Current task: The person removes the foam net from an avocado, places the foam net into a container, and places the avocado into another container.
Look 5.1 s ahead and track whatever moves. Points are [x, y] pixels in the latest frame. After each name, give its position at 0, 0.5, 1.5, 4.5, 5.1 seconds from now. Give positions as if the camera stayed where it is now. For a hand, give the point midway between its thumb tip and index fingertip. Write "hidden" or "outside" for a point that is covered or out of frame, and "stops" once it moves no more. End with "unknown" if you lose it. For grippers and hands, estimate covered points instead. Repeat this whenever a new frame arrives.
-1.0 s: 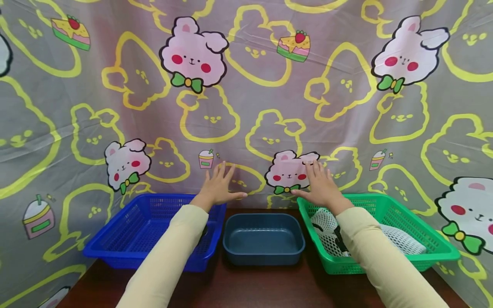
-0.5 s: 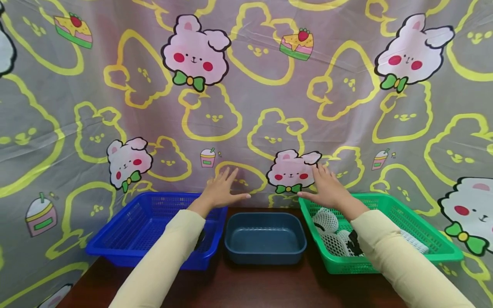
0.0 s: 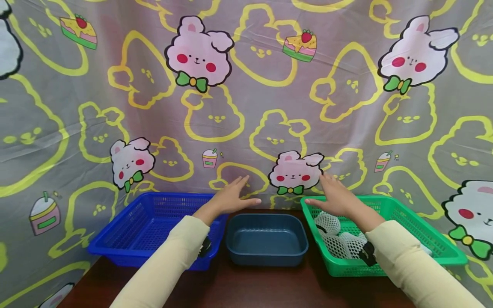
white foam net sleeve: [336, 246] [336, 246] [336, 246] hidden [336, 233]
dark green avocado: [337, 247] [337, 247] [337, 247] hidden [338, 237]
left hand: [253, 189] [267, 194] [299, 228] [326, 249] [324, 248]
right hand: [313, 189] [316, 198] [327, 226] unknown

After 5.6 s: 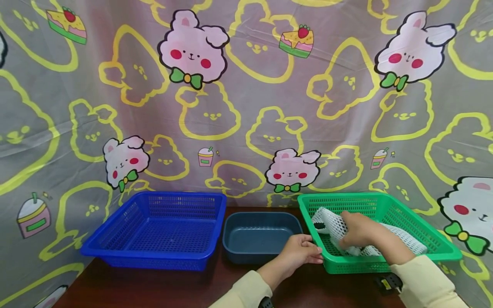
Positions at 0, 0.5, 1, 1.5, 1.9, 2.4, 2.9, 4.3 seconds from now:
white foam net sleeve: [335, 228] [332, 218] [326, 217] [318, 222] [307, 235] [292, 251] [279, 268] [262, 290]
dark green avocado: [337, 231] [336, 223] [329, 221] [322, 227] [311, 238] [296, 254] [284, 271] [266, 293]
left hand: [321, 246] [319, 245] [313, 246] [301, 252] [287, 260] [268, 269] [249, 274] [241, 285]
right hand: [342, 231] [338, 226] [330, 224] [319, 228] [309, 239] [294, 256] [282, 273] [262, 296]

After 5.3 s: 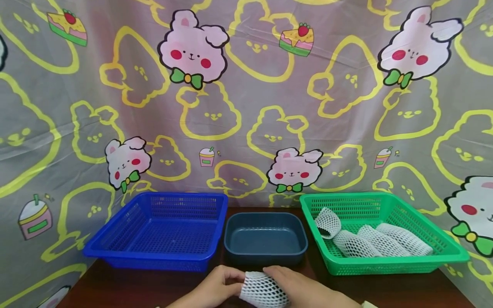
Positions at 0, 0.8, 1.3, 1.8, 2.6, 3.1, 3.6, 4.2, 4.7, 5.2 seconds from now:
white foam net sleeve: [263, 291] [269, 290] [271, 288] [271, 289] [268, 289] [269, 288] [270, 288] [270, 288] [271, 287] [280, 281]
dark green avocado: [269, 293] [271, 291] [270, 290] [268, 289] [262, 288] [258, 286] [252, 283] [252, 283] [247, 284] [240, 282]
left hand: [248, 288] [250, 299] [253, 294] [254, 295] [250, 296] [250, 289] [247, 285] [248, 286] [244, 287] [235, 283]
right hand: [267, 294] [279, 294] [278, 295] [279, 294] [281, 299] [283, 296] [286, 294] [275, 291] [276, 291] [284, 283]

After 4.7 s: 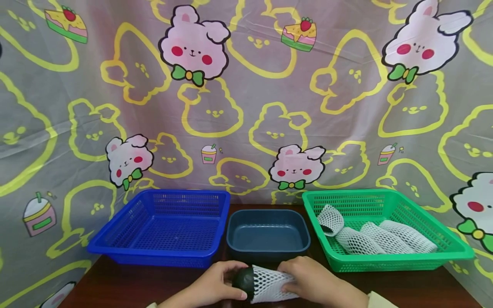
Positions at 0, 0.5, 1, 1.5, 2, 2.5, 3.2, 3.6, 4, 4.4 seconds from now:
white foam net sleeve: [273, 284] [282, 278] [281, 248] [265, 223] [253, 222] [247, 228] [245, 232] stops
dark green avocado: [250, 281] [242, 278] [233, 275] [229, 275] stops
left hand: [247, 283] [238, 280] [227, 276] stops
right hand: [278, 287] [287, 280] [289, 251] [269, 227] [256, 226] [250, 233] [249, 237] [248, 239] [251, 237] [251, 235]

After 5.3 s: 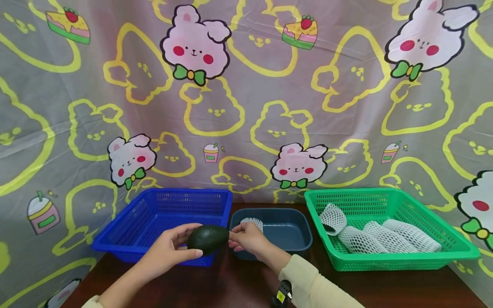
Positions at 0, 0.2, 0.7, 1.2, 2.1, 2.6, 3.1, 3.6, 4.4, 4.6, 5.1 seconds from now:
dark green avocado: [208, 239] [199, 229] [182, 219] [166, 218] [150, 226] [149, 228] [148, 230] [148, 232] [148, 233] [149, 233] [145, 235]
left hand: [202, 239] [194, 230] [177, 219] [161, 220] [145, 229] unknown
right hand: [227, 235] [219, 240] [216, 243] [216, 243] [215, 243] [215, 244] [215, 244] [215, 244] [215, 244] [216, 243] [225, 239]

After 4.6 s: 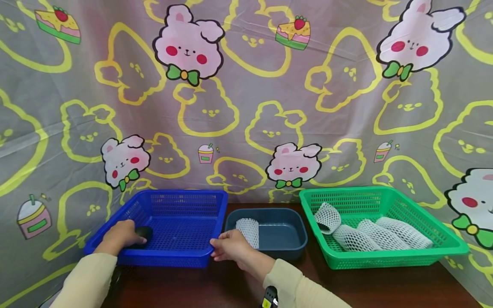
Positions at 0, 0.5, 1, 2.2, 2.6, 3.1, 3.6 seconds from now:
left hand: [138, 240] [137, 236] [139, 231] [201, 220] [232, 226] [265, 231] [293, 240]
right hand: [211, 243] [220, 239] [240, 231] [296, 213] [314, 210] [335, 209] [351, 210]

